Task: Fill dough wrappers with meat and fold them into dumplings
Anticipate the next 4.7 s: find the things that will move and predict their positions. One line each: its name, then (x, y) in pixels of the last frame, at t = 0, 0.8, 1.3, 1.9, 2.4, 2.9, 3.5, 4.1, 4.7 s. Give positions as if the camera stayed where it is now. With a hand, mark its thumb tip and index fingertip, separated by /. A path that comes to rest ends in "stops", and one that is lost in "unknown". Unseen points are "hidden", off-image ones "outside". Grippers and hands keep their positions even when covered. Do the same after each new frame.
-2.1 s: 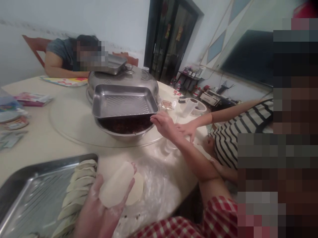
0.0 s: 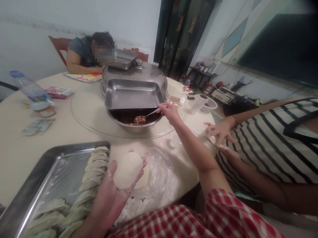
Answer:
round dough wrapper: (128, 170) (127, 158) (127, 158) (130, 165) (125, 169) (125, 168) (126, 172) (123, 173) (122, 173)
metal spoon: (149, 115) (149, 117) (148, 112) (137, 153) (137, 158) (137, 159) (138, 162) (139, 157) (142, 159)
left hand: (121, 162)/(129, 153) (118, 150)/(132, 143) (118, 150)/(132, 144) (112, 153)/(132, 145) (108, 157)/(126, 151) (109, 158)/(130, 151) (126, 162)/(126, 162) (118, 159)/(126, 157) (116, 161)/(126, 156)
right hand: (158, 105)/(158, 107) (158, 107)/(158, 108) (160, 106)/(159, 107) (154, 135)/(154, 138) (153, 157)/(150, 154) (156, 157)/(152, 159) (153, 163)/(149, 165) (161, 161)/(155, 162) (164, 160)/(155, 163)

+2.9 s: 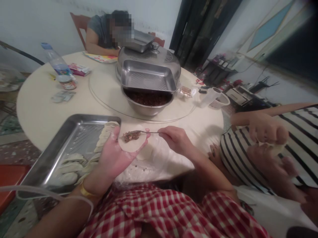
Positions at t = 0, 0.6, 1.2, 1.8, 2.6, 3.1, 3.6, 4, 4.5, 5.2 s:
round dough wrapper: (132, 139) (134, 140) (131, 141) (130, 141) (132, 142) (130, 138) (135, 142) (143, 146) (147, 151) (146, 154)
metal spoon: (144, 133) (144, 134) (146, 129) (149, 132) (148, 132) (148, 126) hidden hidden hidden hidden
left hand: (120, 128)/(138, 126) (134, 133)/(135, 132) (128, 129)/(135, 128) (126, 131)/(135, 128) (129, 131)/(136, 126) (123, 129)/(136, 124) (129, 132)/(142, 129) (139, 137)/(150, 134) (143, 140)/(153, 137) (137, 139)/(153, 134)
right hand: (160, 134)/(157, 136) (158, 137)/(154, 139) (165, 136)/(160, 136) (168, 136)/(160, 136) (167, 136)/(159, 135) (170, 130)/(163, 129) (170, 94)/(167, 94) (198, 114)/(193, 114) (181, 123)/(180, 120) (164, 156)/(154, 139)

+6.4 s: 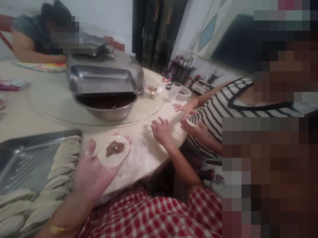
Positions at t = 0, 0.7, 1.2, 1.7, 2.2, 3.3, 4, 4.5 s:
round dough wrapper: (114, 151) (123, 149) (106, 147) (111, 147) (112, 148) (111, 154) (118, 156) (128, 151)
left hand: (96, 140)/(114, 132) (108, 138)/(125, 133) (97, 142)/(122, 133) (83, 137)/(112, 129) (82, 136)/(113, 128) (86, 139)/(114, 132) (99, 139)/(123, 134) (115, 135)/(134, 134)
right hand: (153, 125)/(152, 123) (142, 134)/(136, 126) (105, 177)/(98, 157) (111, 196)/(97, 182) (124, 183)/(111, 173) (132, 166)/(122, 152) (130, 163)/(122, 164) (138, 159)/(132, 159)

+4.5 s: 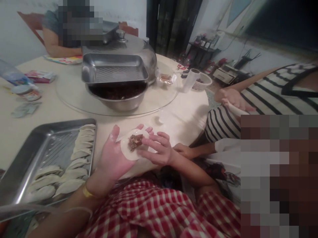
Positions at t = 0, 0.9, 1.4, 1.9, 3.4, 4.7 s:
round dough wrapper: (134, 143) (131, 147) (132, 147) (124, 143) (127, 145) (117, 143)
left hand: (121, 126)/(142, 126) (131, 135)/(137, 128) (125, 134)/(136, 128) (106, 123)/(118, 116) (123, 132)/(137, 132) (104, 132)/(123, 127)
right hand: (143, 153)/(138, 153) (140, 145)/(138, 144) (140, 121)/(136, 119) (134, 145)/(135, 129) (132, 133)/(122, 148) (143, 142)/(149, 138)

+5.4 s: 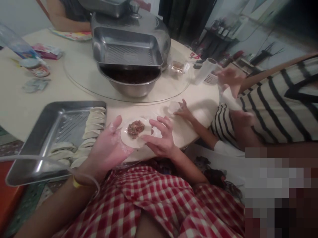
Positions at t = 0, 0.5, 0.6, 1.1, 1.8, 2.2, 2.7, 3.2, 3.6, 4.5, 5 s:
round dough wrapper: (136, 132) (138, 133) (138, 135) (143, 139) (142, 136) (140, 134) (141, 133) (136, 132) (135, 133) (135, 135) (132, 136)
left hand: (125, 116)/(145, 116) (131, 119)/(148, 117) (135, 123)/(148, 119) (145, 135)/(148, 130) (146, 130)/(152, 130) (138, 122)/(145, 120) (137, 133)/(136, 132) (132, 132)/(133, 134) (133, 133)/(133, 133) (131, 136)/(131, 137) (127, 138)/(127, 138)
right hand: (146, 141)/(140, 139) (144, 142)/(139, 141) (143, 144)/(139, 142) (141, 145)/(142, 142) (146, 132)/(141, 127) (148, 130)/(143, 130) (147, 131)/(144, 129) (142, 132)/(136, 129) (139, 135)/(133, 134) (140, 134)/(137, 131) (136, 134)/(134, 133)

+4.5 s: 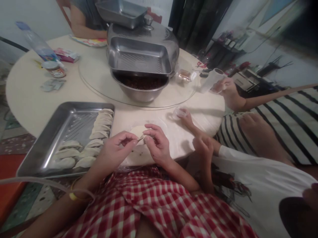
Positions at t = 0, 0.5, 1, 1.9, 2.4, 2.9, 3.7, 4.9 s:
round dough wrapper: (141, 139) (138, 140) (136, 141) (136, 139) (135, 139) (136, 138) (136, 134) (143, 141)
left hand: (136, 140)/(136, 141) (133, 141)/(133, 142) (132, 140)/(133, 141) (134, 143)/(135, 141) (132, 141)/(132, 140) (131, 139)/(132, 137) (133, 136)/(129, 135) (142, 142)/(138, 140)
right hand: (146, 138)/(143, 136) (142, 139)/(140, 137) (139, 142)/(136, 141) (138, 140)/(136, 138) (140, 137)/(137, 136) (138, 140)/(134, 131) (144, 137)/(140, 128) (149, 143)/(142, 141)

